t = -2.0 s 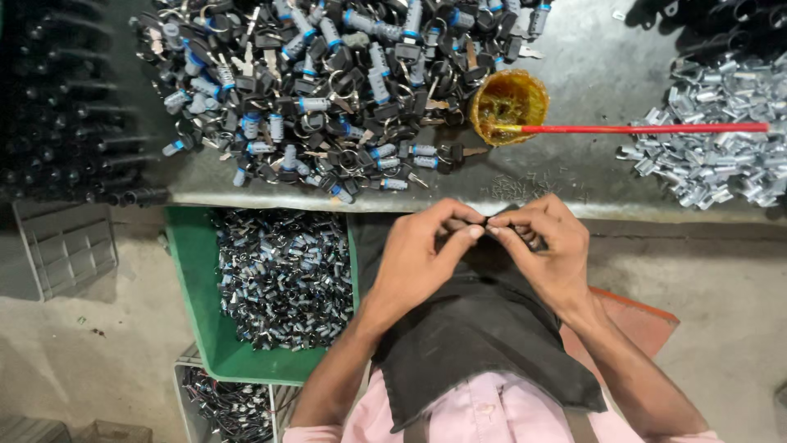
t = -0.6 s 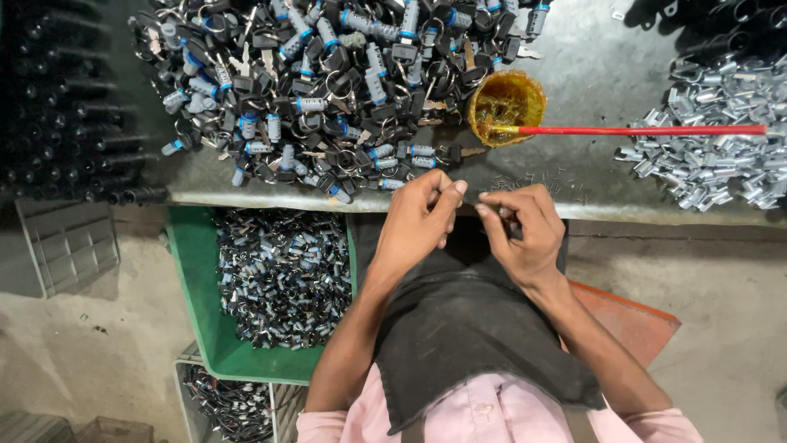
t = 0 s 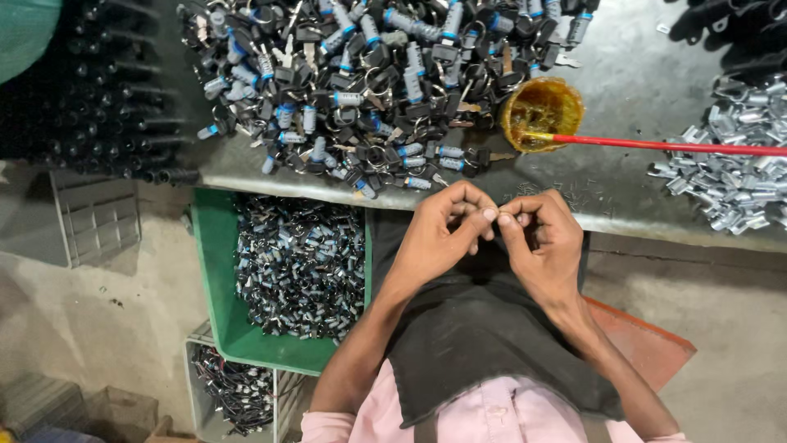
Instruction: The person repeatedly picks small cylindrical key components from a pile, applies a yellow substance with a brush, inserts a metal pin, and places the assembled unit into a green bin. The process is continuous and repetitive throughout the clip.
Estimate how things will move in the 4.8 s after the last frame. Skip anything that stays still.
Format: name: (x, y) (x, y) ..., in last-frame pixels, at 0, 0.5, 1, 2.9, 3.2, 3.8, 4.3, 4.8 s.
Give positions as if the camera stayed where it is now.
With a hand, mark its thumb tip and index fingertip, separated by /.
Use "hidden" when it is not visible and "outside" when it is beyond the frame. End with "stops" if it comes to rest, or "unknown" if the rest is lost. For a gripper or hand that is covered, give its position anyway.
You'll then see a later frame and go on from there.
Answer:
left hand: (491, 213)/(491, 215) (486, 217)/(490, 207) (485, 210)/(488, 218) (535, 159)/(528, 151) (535, 172)/(543, 181) (525, 154)/(537, 153) (502, 210)/(500, 204) (486, 207)/(488, 232)

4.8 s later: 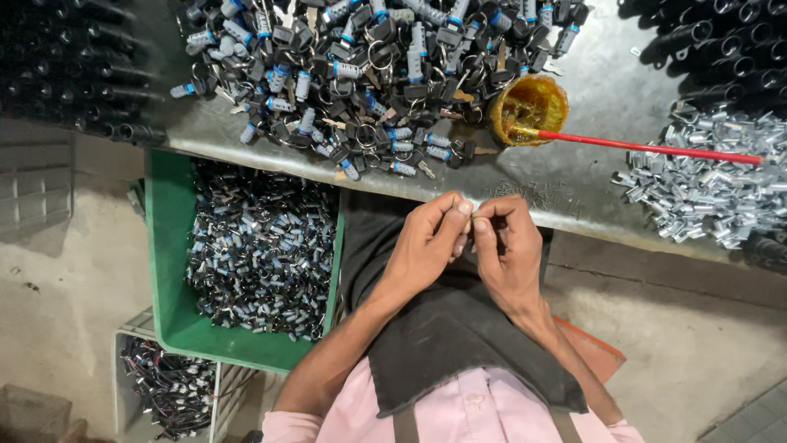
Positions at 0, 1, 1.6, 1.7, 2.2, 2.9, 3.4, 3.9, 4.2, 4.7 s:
red-handled brush: (637, 146) (637, 146) (637, 146) (637, 146) (637, 146) (637, 146) (644, 154) (644, 165) (637, 131) (637, 131)
grey-blue lock cylinder with keys: (441, 154) (441, 154) (441, 154) (447, 160) (463, 218) (466, 227) (479, 169) (475, 173) hidden hidden
left hand: (465, 206)/(465, 230) (469, 196)/(460, 210) (434, 170)/(431, 154) (435, 172)/(431, 156) (459, 218)/(481, 216) (453, 230)/(474, 222) (461, 178)/(470, 169) (449, 183)/(466, 175) (324, 265)/(309, 262) (432, 154)/(436, 135)
right hand: (479, 218)/(484, 216) (485, 212)/(492, 209) (506, 229)/(517, 221) (506, 231)/(517, 224) (497, 230)/(505, 224) (471, 240)/(485, 229) (625, 157)/(627, 151) (617, 170)/(616, 161) (487, 233)/(488, 203) (470, 227)/(469, 212)

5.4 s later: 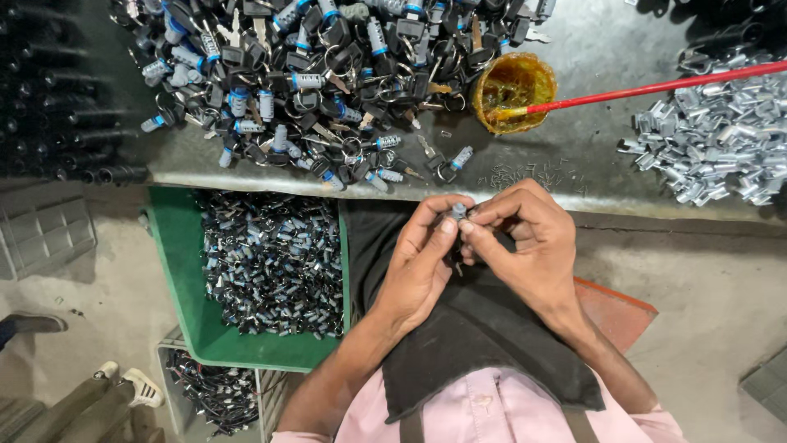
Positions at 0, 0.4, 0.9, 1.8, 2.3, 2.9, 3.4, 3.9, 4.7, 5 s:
red-handled brush: (639, 90) (639, 90) (639, 90) (642, 118) (640, 89) (640, 89) (640, 89) (640, 89) (644, 134) (640, 143)
grey-blue lock cylinder with keys: (459, 214) (463, 221) (470, 236) hidden hidden hidden hidden hidden hidden hidden
grey-blue lock cylinder with keys: (459, 160) (459, 160) (459, 160) (459, 160) (459, 164) (422, 221) (448, 218) (460, 227) (460, 144) (465, 159)
left hand: (451, 223)/(464, 205) (451, 224)/(471, 210) (454, 231)/(478, 221) (382, 263)/(382, 254) (453, 171)/(446, 159) (422, 233)/(434, 207) (442, 225)/(459, 209) (450, 235)/(467, 218) (444, 155)/(455, 149) (443, 169)/(459, 161)
right hand: (470, 226)/(480, 221) (477, 232)/(485, 226) (501, 234)/(529, 181) (591, 142)/(584, 130) (480, 214)/(477, 184) (486, 212)/(483, 200) (469, 232)/(477, 228) (475, 234)/(484, 227) (635, 129)/(634, 121) (612, 138)/(613, 128)

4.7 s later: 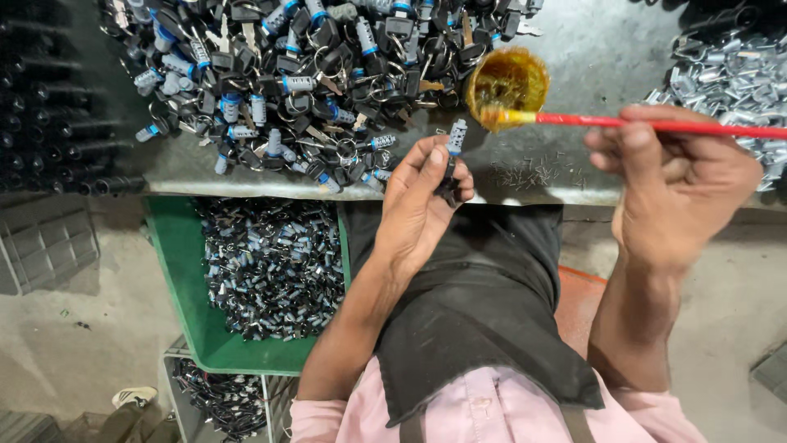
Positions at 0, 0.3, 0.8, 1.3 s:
red-handled brush: (639, 124) (636, 134) (562, 114) (562, 114)
grey-blue lock cylinder with keys: (455, 141) (460, 156) hidden hidden
grey-blue lock cylinder with keys: (373, 182) (373, 182) (373, 182) (355, 185)
left hand: (439, 154)/(450, 148) (439, 168)/(455, 159) (331, 237)/(335, 213) (364, 193)/(366, 183)
right hand: (630, 120)/(628, 112) (607, 129)/(608, 120) (482, 217)/(476, 189) (489, 218)/(490, 209)

